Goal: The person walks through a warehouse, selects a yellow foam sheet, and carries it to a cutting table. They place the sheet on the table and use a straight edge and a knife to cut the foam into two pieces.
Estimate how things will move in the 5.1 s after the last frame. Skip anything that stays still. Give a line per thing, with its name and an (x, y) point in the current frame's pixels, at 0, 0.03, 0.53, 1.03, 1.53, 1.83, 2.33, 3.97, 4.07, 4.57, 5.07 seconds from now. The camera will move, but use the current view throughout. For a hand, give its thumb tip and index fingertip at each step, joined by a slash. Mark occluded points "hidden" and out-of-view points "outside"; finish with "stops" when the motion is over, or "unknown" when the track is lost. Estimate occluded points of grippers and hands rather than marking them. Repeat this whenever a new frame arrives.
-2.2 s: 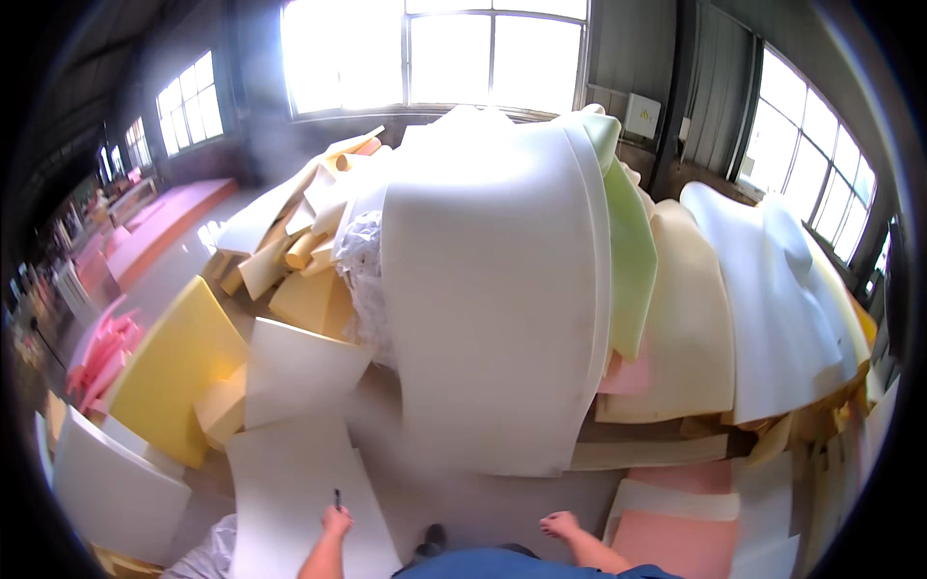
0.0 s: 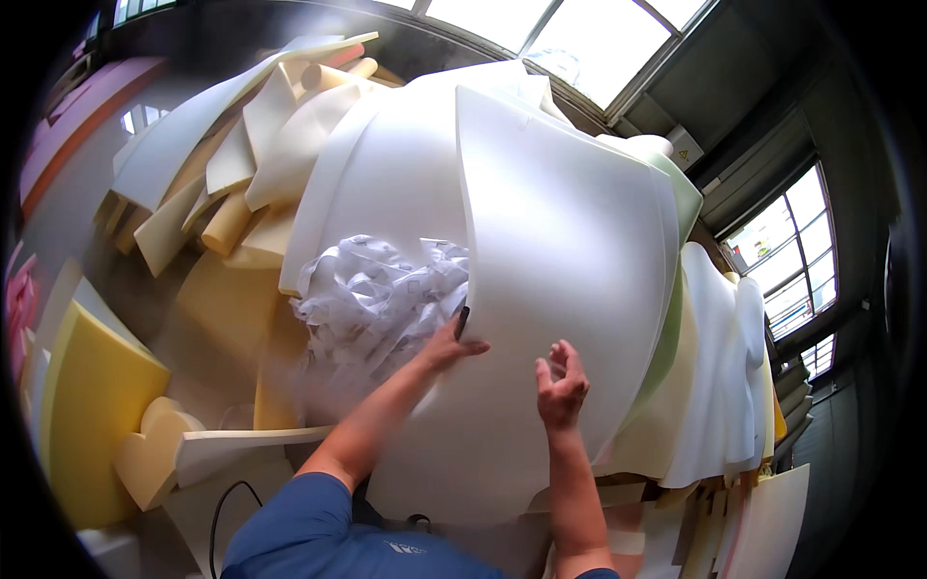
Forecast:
black marker pen: (462, 321) (460, 322) (612, 418) (684, 518) (661, 394) (677, 512) hidden hidden hidden (605, 577) outside
large white foam sheets: (558, 289) (558, 286) (603, 277) (654, 343) (677, 403) (675, 427) (692, 475) outside outside outside outside
left hand: (484, 342)/(478, 317) (486, 343)/(483, 320) (612, 429)/(616, 393) (673, 529)/(694, 490) (675, 423)/(664, 408) (686, 534)/(710, 503) outside/(685, 566) (816, 485)/(823, 478) (775, 499)/(779, 494) (609, 573)/(611, 574) outside/(585, 576)
right hand: (543, 362)/(561, 344) (545, 348)/(563, 329) (560, 239)/(589, 179) (717, 304)/(717, 294) (784, 436)/(789, 430) (773, 443)/(772, 443) (762, 522)/(762, 517) unknown

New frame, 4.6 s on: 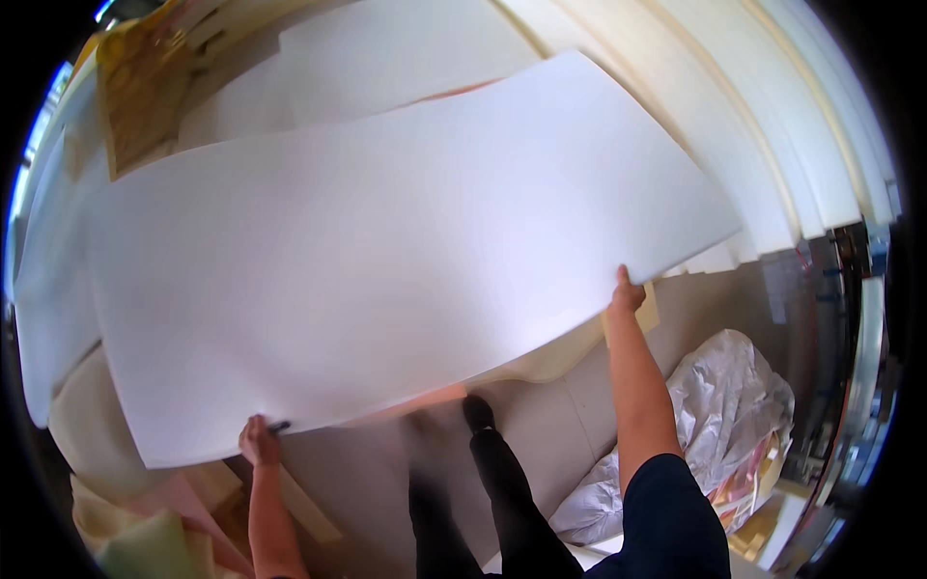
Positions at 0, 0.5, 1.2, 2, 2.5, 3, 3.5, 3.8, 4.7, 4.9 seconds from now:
black marker pen: (277, 427) (307, 460) (328, 478) (592, 568) (641, 525) (619, 547) outside outside hidden hidden
large white foam sheets: (406, 261) (218, 360) stops
medium white foam sheets: outside outside outside outside outside (559, 577) outside outside hidden hidden
left hand: (264, 428)/(264, 422) (317, 481)/(301, 464) (327, 499)/(315, 487) (577, 576)/(585, 567) (626, 536)/(641, 520) (610, 558)/(611, 548) outside outside unknown
right hand: (619, 263)/(622, 269) (605, 319)/(622, 323) (505, 539)/(508, 534) outside outside (589, 573)/outside outside outside unknown

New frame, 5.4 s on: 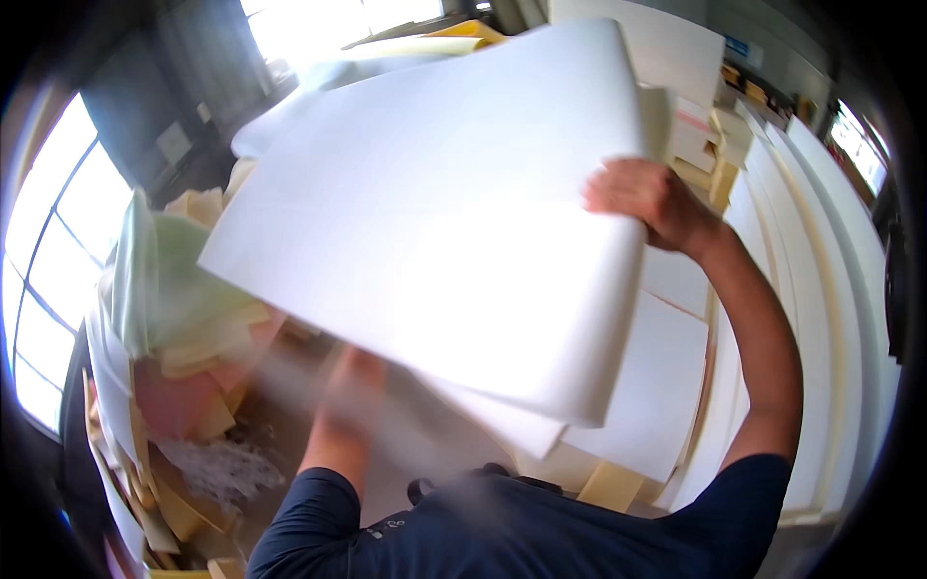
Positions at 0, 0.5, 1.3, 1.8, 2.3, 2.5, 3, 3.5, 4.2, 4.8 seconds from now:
black marker pen: (253, 377) (336, 492) (381, 565) (352, 550) (326, 535) (317, 529) (294, 506) (291, 530) (289, 535) (216, 495)
medium white foam sheets: (449, 232) (531, 328) (484, 296) (484, 296) (484, 296) (484, 296) hidden hidden hidden hidden
cream foam sheet: (212, 427) (212, 427) (212, 427) (212, 427) (212, 427) (216, 425) (192, 416) (196, 411) (207, 414) (210, 425)
left hand: (381, 325)/(386, 325) (346, 498)/(349, 502) (390, 567)/(391, 569) (393, 566)/(393, 567) (349, 529)/(356, 532) (316, 518)/(324, 523) (293, 497)/(299, 496) (290, 524)/(295, 523) (288, 530)/(292, 529) (213, 491)/(218, 491)
right hand: (612, 209)/(604, 207) (660, 363)/(650, 351) outside/(218, 569) (205, 559)/(191, 557) (243, 420)/(248, 415) (231, 423)/(237, 420) (209, 397)/(210, 400) (209, 386)/(210, 387) (216, 393)/(219, 394) (171, 409)/(173, 404)

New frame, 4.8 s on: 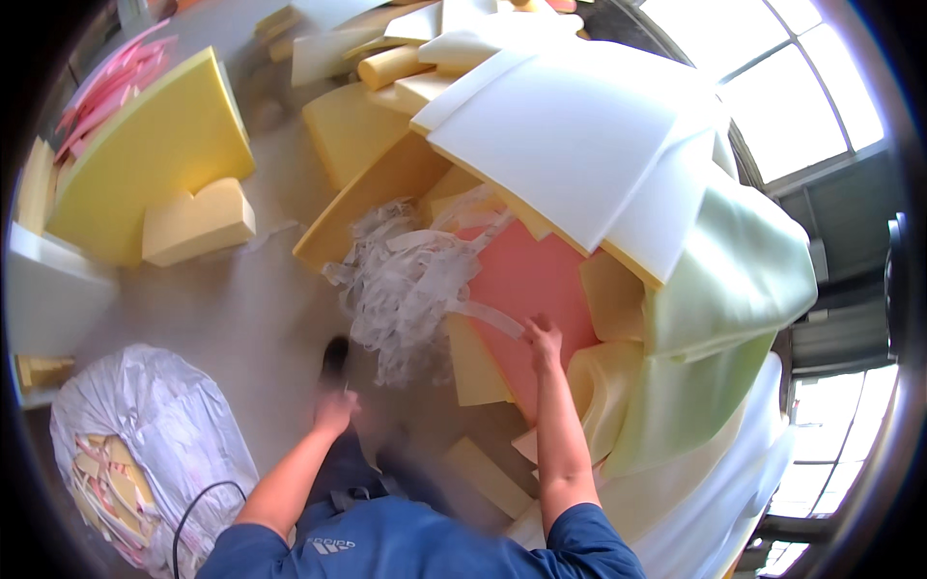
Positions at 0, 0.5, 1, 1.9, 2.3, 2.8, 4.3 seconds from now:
black marker pen: (345, 391) (451, 245) (520, 314) (527, 287) (544, 317) (563, 308) (521, 314)
tangle of white paper strips: (406, 289) (416, 286) (411, 306) (408, 336) (401, 337) (402, 335) (390, 314)
yellow foam sheet with curved cutouts: hidden hidden (506, 233) (542, 253) (548, 259) (553, 258) (533, 274)
salmon pink foam sheet: (529, 297) (529, 292) (579, 319) (559, 350) (550, 353) (576, 357) (578, 295)
thick tan foam piece: (614, 297) (589, 286) (562, 274) (567, 273) (549, 286) (578, 288) (571, 235)
left hand: (353, 394)/(353, 399) (449, 257)/(453, 251) (515, 314)/(532, 312) (532, 295)/(523, 299) (546, 322)/(537, 326) (553, 316)/(551, 320) (525, 324)/(514, 327)
right hand: (525, 325)/(533, 319) (470, 218)/(480, 213) (537, 236)/(545, 236) (559, 250)/(559, 246) (569, 260)/(567, 257) (608, 258)/(611, 268) (622, 229)/(628, 251)

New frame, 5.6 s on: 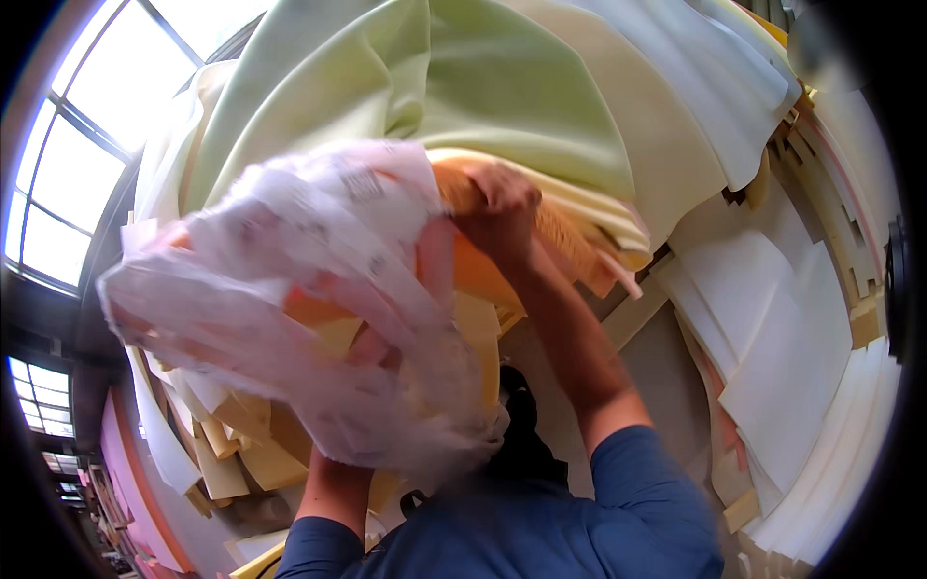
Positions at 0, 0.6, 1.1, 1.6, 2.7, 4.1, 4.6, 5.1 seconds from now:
tangle of white paper strips: (319, 289) (236, 398) (371, 395) (448, 544) (440, 533) outside stops
yellow foam sheet with curved cutouts: (456, 340) (434, 347) (509, 419) (512, 531) outside hidden hidden outside
salmon pink foam sheet: (377, 275) (339, 69) (348, 146) (420, 337) stops
thick tan foam piece: (471, 210) hidden hidden (392, 273) (392, 273) hidden hidden hidden
left hand: (365, 348)/(359, 349) (304, 512)/(301, 510) (360, 555)/(347, 545) outside outside unknown
right hand: (436, 198)/(461, 175) outside (375, 57)/(423, 48) (544, 427)/(545, 388) outside unknown

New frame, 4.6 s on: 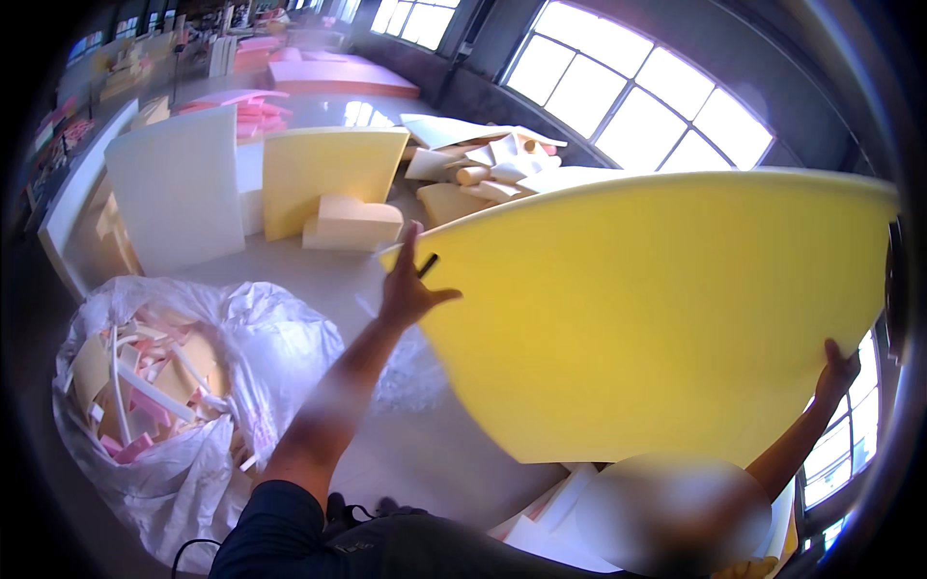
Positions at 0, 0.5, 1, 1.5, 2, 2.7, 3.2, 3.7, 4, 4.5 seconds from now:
black marker pen: (427, 266) (358, 417) outside hidden hidden hidden hidden hidden hidden hidden
yellow foam sheet with curved cutouts: (637, 311) (512, 429) (200, 435) (141, 570) (198, 578) (183, 540) (164, 562) hidden hidden hidden
left hand: (459, 297)/(420, 228) (353, 404)/(354, 401) outside unknown
right hand: (827, 345)/(835, 331) (585, 459)/(590, 451) (330, 467)/(330, 459) (194, 530)/(172, 517) (130, 533)/(117, 525) unknown

